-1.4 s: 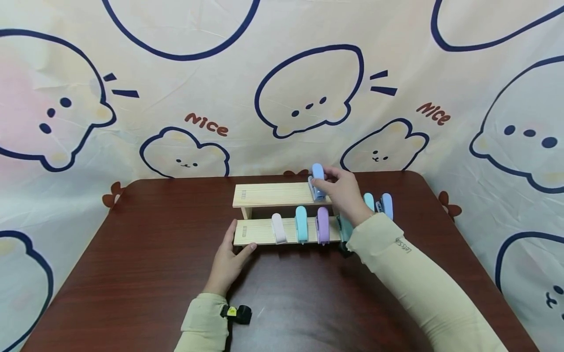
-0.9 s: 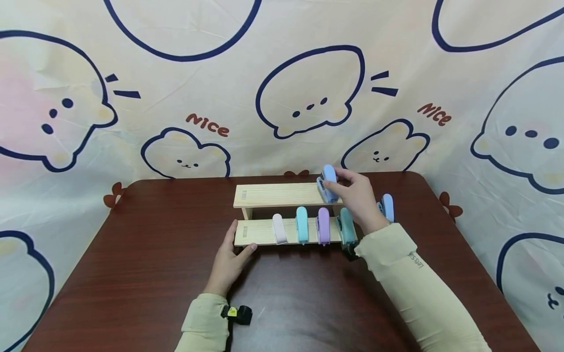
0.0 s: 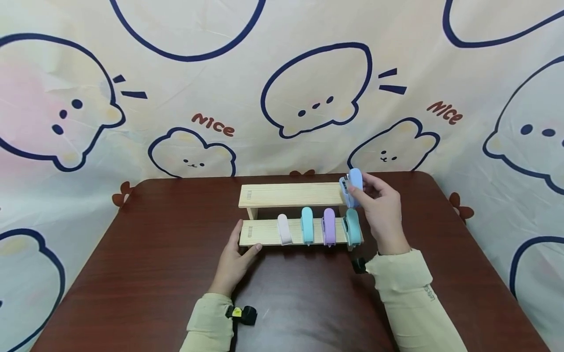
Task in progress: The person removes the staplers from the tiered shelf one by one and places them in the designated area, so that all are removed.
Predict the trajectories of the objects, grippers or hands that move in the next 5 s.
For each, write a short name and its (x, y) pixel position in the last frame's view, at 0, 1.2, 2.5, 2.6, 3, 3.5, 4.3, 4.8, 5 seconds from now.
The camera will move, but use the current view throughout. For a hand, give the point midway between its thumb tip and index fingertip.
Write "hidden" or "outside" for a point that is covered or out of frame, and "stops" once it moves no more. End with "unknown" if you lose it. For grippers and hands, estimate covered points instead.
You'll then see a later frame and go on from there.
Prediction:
light blue stapler: (353, 188) (377, 191) (395, 193) (396, 193) (401, 194) (405, 195) (413, 200) (414, 203) (415, 204)
right hand: (349, 178) (373, 182) (392, 184) (393, 184) (397, 185) (401, 187) (409, 192) (410, 194) (410, 196)

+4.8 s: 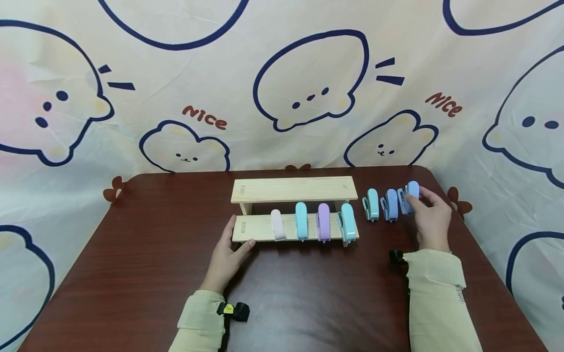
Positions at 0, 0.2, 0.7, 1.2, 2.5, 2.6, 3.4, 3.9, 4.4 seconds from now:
right hand: (407, 189) (407, 191) (405, 194) (404, 197) (408, 196) (408, 197) (410, 205) (401, 214) (384, 211)

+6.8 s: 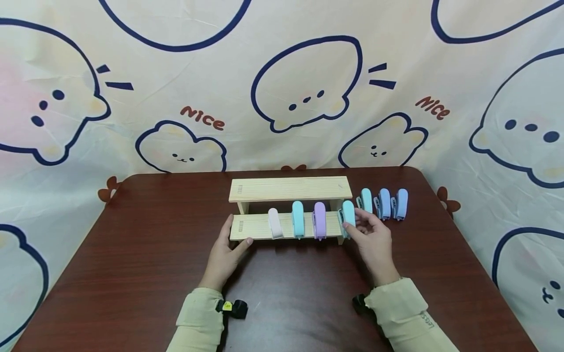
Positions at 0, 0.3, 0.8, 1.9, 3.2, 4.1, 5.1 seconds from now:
mint green stapler: (347, 219) (352, 218) (360, 217) (367, 222) (373, 230) stops
right hand: (343, 216) (348, 214) (356, 213) (363, 216) (369, 224) (368, 226) (375, 216)

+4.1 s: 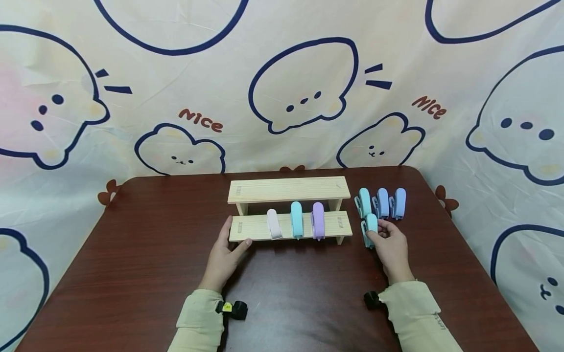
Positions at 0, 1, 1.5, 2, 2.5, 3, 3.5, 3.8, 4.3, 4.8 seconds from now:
right hand: (366, 225) (374, 215) (364, 214) (343, 216) (329, 215) (320, 214) (314, 212) (313, 213) (314, 214) (321, 214)

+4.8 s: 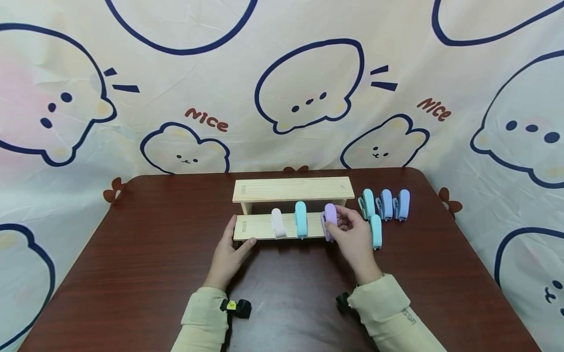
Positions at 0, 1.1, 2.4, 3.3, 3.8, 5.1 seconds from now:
purple stapler: (330, 222) (349, 225) (376, 227) (394, 222) (398, 224) (391, 229)
right hand: (325, 214) (346, 217) (372, 219) (391, 214) (395, 215) (388, 221)

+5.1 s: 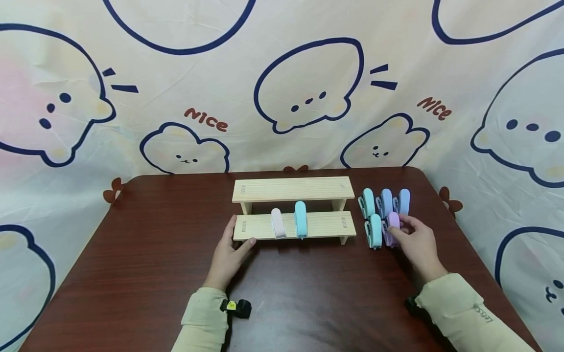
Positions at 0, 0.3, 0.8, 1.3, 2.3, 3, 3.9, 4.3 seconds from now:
right hand: (388, 220) (390, 220) (390, 222) (389, 224) (397, 220) (382, 213) (357, 212) (348, 211)

